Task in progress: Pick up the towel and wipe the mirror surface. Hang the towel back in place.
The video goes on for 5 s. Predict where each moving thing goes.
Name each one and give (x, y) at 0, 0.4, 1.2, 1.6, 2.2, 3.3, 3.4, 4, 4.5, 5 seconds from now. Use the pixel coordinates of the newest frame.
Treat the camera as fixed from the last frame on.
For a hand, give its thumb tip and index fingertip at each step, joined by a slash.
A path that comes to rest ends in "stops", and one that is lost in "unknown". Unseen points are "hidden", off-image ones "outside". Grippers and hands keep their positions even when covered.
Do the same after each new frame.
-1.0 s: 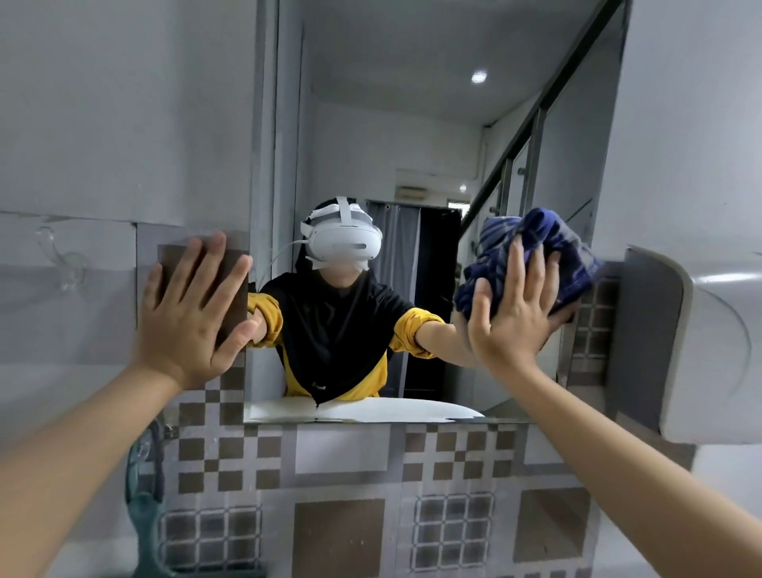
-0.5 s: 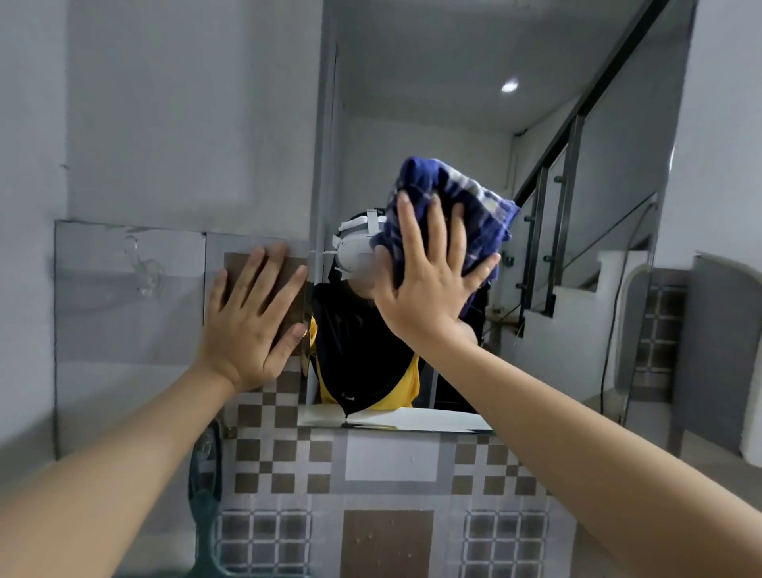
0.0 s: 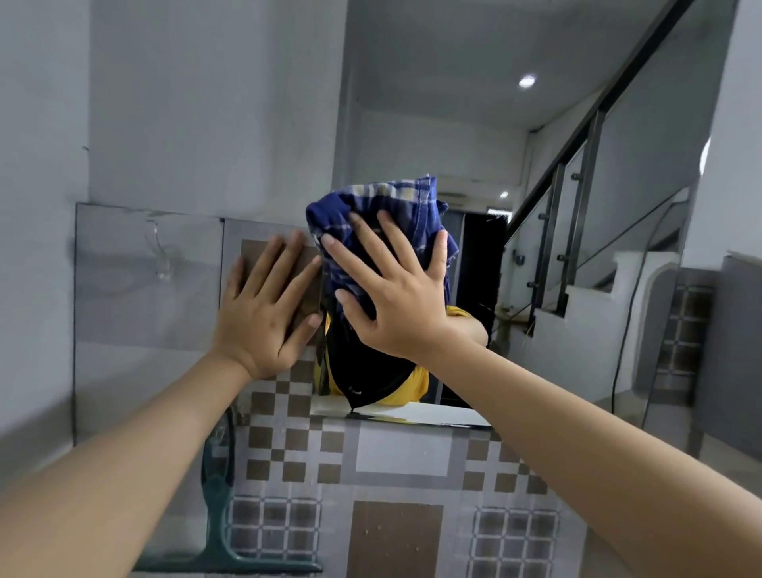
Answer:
blue plaid towel: (383, 236) (480, 284) (602, 340) (480, 287) (372, 339) (510, 391) (469, 387) (248, 392) (188, 404) (139, 292)
left hand: (320, 306)/(315, 254) (320, 311)/(316, 253) (320, 309)/(315, 252) (318, 319)/(315, 264) (312, 322)/(312, 270) (310, 328)/(312, 275) (319, 319)/(318, 272) (254, 318)/(261, 327) (174, 313)/(189, 302) (94, 212)/(96, 183)
right hand: (344, 286)/(333, 235) (441, 332)/(435, 284) (563, 341)/(615, 313) (419, 303)/(451, 261) (335, 381)/(328, 339) (461, 399)/(518, 376) (421, 397)/(474, 370) (289, 373)/(284, 328) (211, 341)/(208, 307) (165, 227)/(156, 204)

